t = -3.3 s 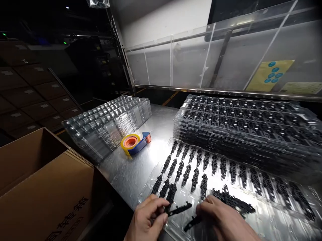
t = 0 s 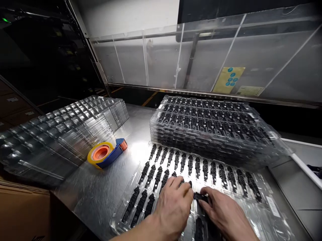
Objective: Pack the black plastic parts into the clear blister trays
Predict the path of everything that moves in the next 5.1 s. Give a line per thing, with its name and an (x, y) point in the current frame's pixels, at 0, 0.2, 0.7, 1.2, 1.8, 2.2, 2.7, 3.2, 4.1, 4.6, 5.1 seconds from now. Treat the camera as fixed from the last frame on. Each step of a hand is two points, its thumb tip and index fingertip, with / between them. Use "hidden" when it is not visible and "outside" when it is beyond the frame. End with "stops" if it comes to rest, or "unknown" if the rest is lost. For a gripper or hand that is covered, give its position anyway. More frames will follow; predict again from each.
bunch of black plastic parts: (205, 199) (206, 199) (208, 210) (225, 225) (230, 221) (234, 228) outside outside hidden hidden outside
black plastic part: hidden hidden hidden (203, 206) (200, 198) (197, 194) (204, 196) (204, 205) (207, 208) (207, 208) hidden
black plastic part: hidden hidden hidden hidden hidden hidden hidden hidden hidden (223, 205) (227, 220)
left hand: (187, 198)/(192, 196) (192, 197)/(191, 195) (194, 194)/(195, 194) (205, 198)/(203, 198) (203, 199)/(200, 194) (195, 178)/(192, 183) (209, 189)/(197, 189) (208, 191)/(200, 194) (212, 192)/(220, 201) (214, 192)/(215, 196) (224, 216)/(221, 209)
right hand: (204, 200)/(202, 197) (208, 196)/(210, 208) (206, 191)/(209, 204) (219, 202)/(216, 202) (225, 193)/(230, 207) (244, 211)/(239, 219) (262, 240)/outside outside/(258, 239) unknown

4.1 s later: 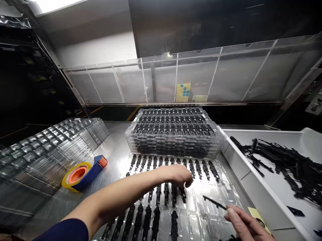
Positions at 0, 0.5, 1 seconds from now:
black plastic part: hidden (190, 192) (192, 203)
left hand: (180, 184)/(186, 190) (182, 183)/(183, 187) (189, 201)/(188, 197)

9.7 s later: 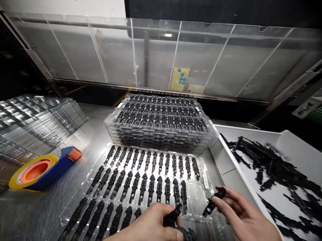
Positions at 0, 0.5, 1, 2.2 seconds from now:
bunch of black plastic parts: (176, 223) (165, 206) (172, 214) (154, 230)
left hand: (181, 237)/(182, 229) (175, 212)/(173, 202) (187, 214)/(184, 206) (168, 194)/(164, 195)

